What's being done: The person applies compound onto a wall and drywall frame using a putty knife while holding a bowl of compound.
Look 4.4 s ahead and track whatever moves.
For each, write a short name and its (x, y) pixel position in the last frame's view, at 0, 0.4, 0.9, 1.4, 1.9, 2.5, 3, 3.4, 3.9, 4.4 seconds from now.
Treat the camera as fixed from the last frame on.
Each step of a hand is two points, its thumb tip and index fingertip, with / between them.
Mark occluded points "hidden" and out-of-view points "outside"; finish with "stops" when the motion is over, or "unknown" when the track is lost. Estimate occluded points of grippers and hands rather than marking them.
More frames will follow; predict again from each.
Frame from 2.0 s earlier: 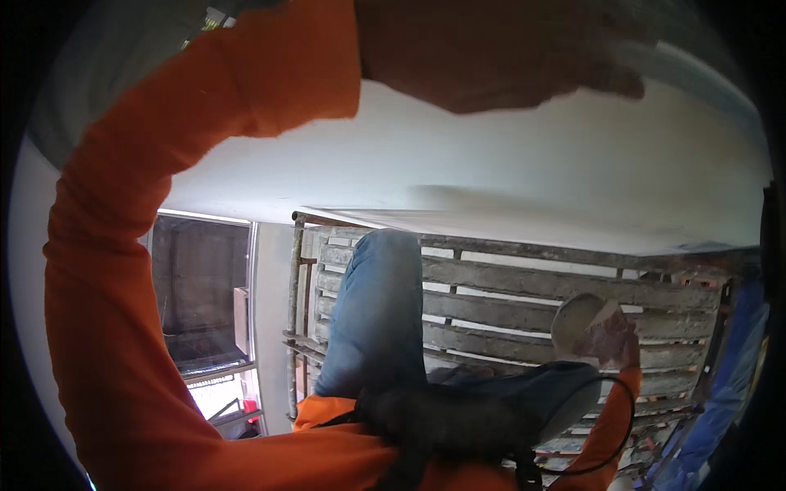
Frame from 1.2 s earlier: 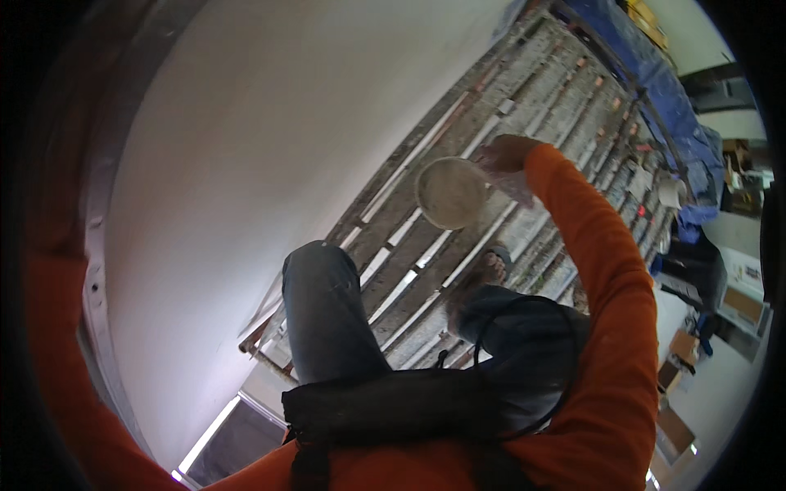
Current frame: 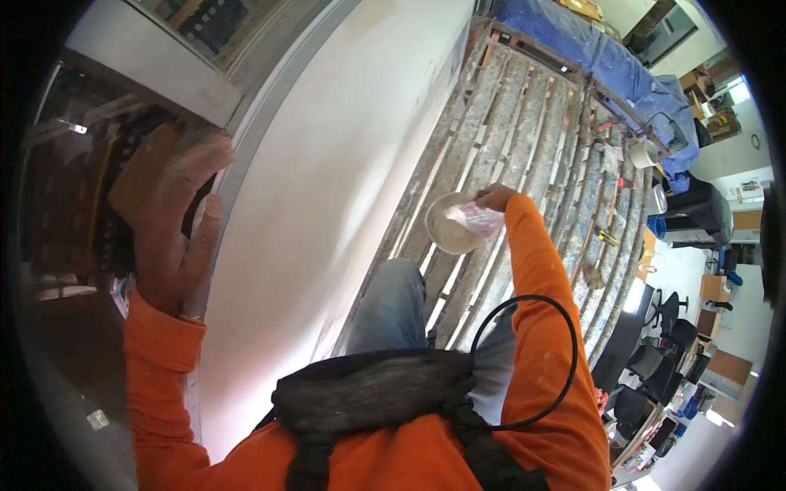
red plastic putty knife: (475, 218) (455, 219) (396, 134) (361, 89) (311, 121) (344, 65) (356, 74) (315, 170) (337, 83) (398, 21)
left hand: (203, 200)/(222, 156) (192, 194)/(203, 149) (157, 197)/(154, 176) (177, 239)/(149, 187) (162, 240)/(139, 191) (165, 232)/(143, 191) (163, 215)/(138, 174) (168, 229)/(155, 188) (160, 226)/(154, 190) (154, 217)/(136, 184)
right hand: (471, 206)/(474, 200) (470, 224)/(460, 212) (399, 151)/(394, 129) (342, 105)/(361, 61) (283, 149)/(301, 96) (323, 75)/(334, 42) (325, 83)/(345, 50) (294, 184)/(291, 132) (307, 101)/(315, 57) (391, 19)/outside

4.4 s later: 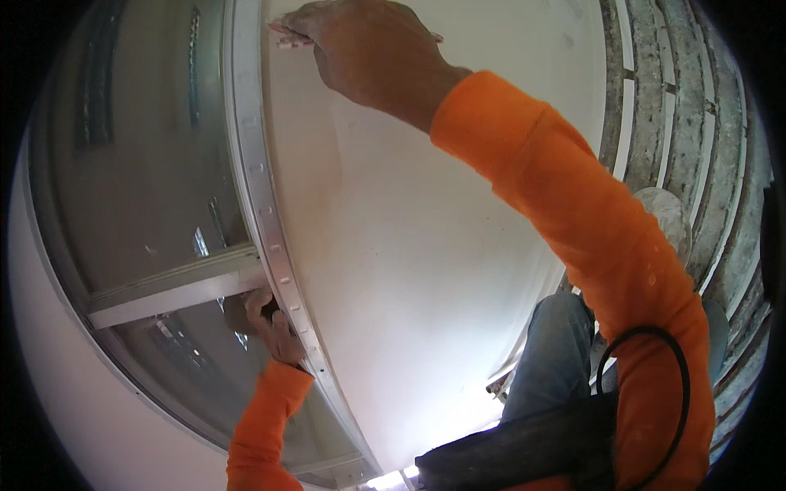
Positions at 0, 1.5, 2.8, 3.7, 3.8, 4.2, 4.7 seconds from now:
red plastic putty knife: (344, 34) (359, 208) (398, 358) (333, 138) (352, 206) (379, 331) (353, 204)
left hand: (290, 303)/(271, 288) (272, 307)/(260, 286) (266, 304)/(252, 281) (275, 308)/(264, 283) (276, 310)/(264, 284) (277, 303)/(269, 283) (272, 300)/(264, 278)
right hand: (326, 51)/(292, 48) (333, 258)/(306, 209) (385, 390)/(369, 362) (326, 170)/(301, 151) (333, 250)/(306, 217) (371, 367)/(346, 338) (334, 235)/(303, 209)

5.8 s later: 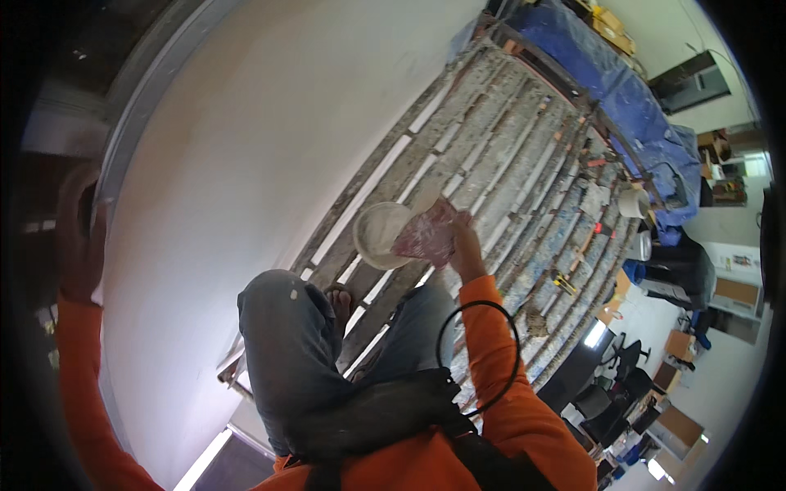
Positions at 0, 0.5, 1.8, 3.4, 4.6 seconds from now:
red plastic putty knife: (429, 234) (479, 307) (477, 243) hidden hidden
round white bowl of compound: (384, 236) (384, 236) (340, 255) (369, 292) (407, 292)
left hand: (98, 212)/(94, 181) (331, 236)/(328, 235) (300, 269)/(306, 256) (331, 333)/(324, 303) (380, 338)/(368, 317)
right hand: (452, 218)/(446, 219) (502, 299)/(488, 289) (535, 245)/(505, 201) unknown

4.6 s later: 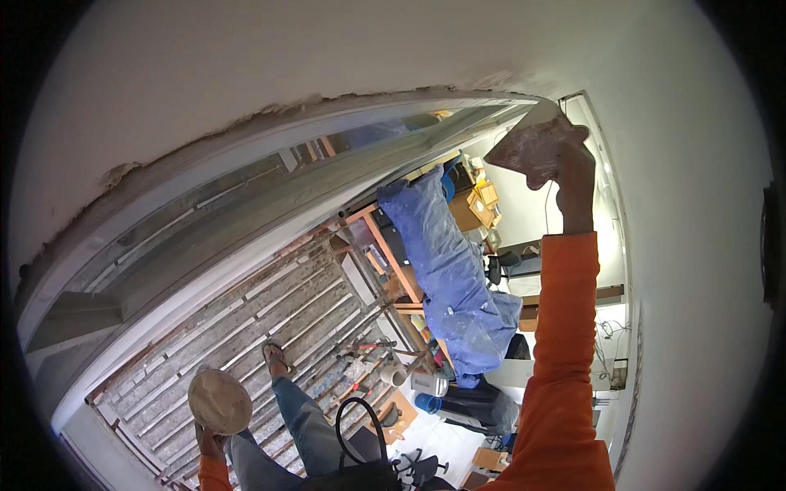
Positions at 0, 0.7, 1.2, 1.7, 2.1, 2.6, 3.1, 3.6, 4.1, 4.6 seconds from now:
red plastic putty knife: (536, 145) (498, 105) (484, 165) (506, 136) (495, 167) (555, 114) (552, 110) (555, 111) (550, 116) (555, 97)
right hand: (563, 136)/(549, 134) (476, 128)/(497, 103) (484, 191)/(482, 163) (501, 167)/(507, 146) (508, 175)/(510, 159) (566, 121)/(565, 116) (550, 126)/(548, 118) (557, 125)/(557, 118) (558, 129)/(556, 119) (552, 111)/(554, 100)

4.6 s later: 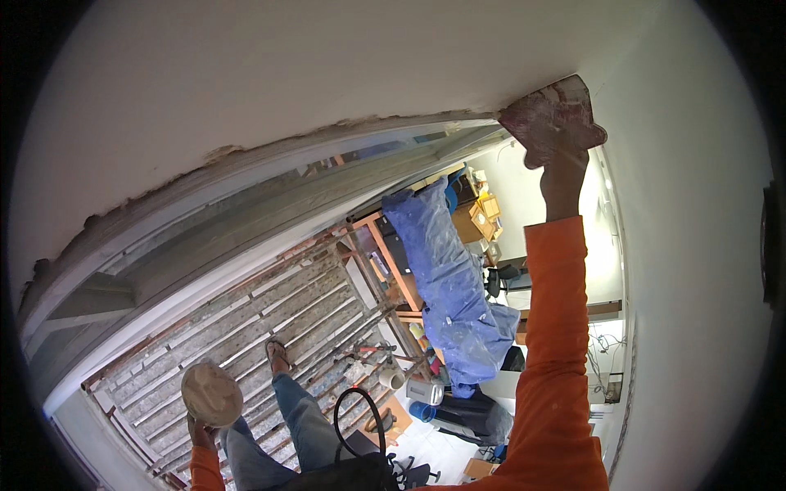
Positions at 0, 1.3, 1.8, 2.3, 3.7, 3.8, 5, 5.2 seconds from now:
red plastic putty knife: (553, 119) (538, 122) (528, 116) (539, 112) (550, 123) (540, 129) (552, 127) (544, 131)
right hand: (549, 132)/(552, 122) (544, 127)/(545, 119) (540, 116)/(544, 110) (537, 106)/(536, 103) (529, 143)/(535, 127) (537, 149)/(540, 132) (534, 145)/(550, 128) (542, 147)/(551, 132)

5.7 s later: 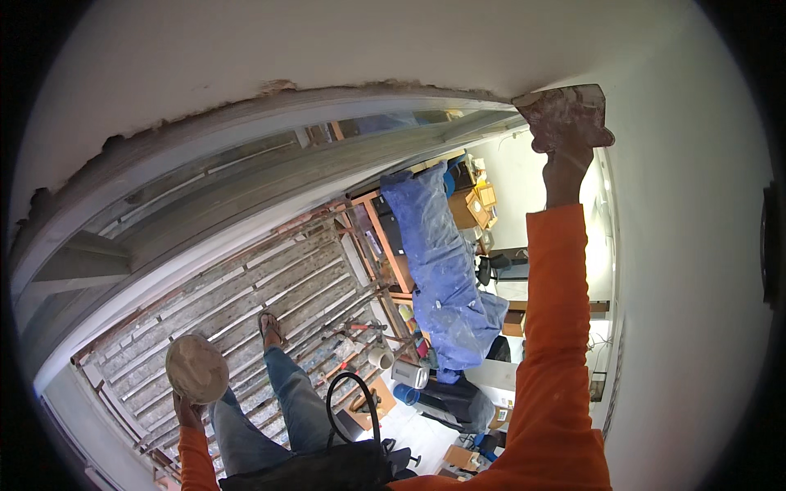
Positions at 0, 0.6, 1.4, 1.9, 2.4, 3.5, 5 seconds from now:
red plastic putty knife: (565, 117) (558, 115) (543, 104) (558, 111) (577, 130) (220, 305) (225, 357)
round white bowl of compound: (196, 369) (188, 369) (189, 367) (173, 367) (180, 354) (216, 339) (229, 371)
left hand: (185, 390)/(180, 378) (177, 390)/(173, 379) (177, 389)/(174, 377) (161, 389)/(157, 376) (163, 379)/(159, 362) (222, 382)/(205, 359) (234, 395)/(226, 389)
right hand: (545, 133)/(565, 118) (569, 116)/(560, 98) (552, 100)/(556, 104) (539, 125)/(558, 113) (571, 138)/(578, 128) (267, 300)/(233, 306) (210, 365)/(220, 362)

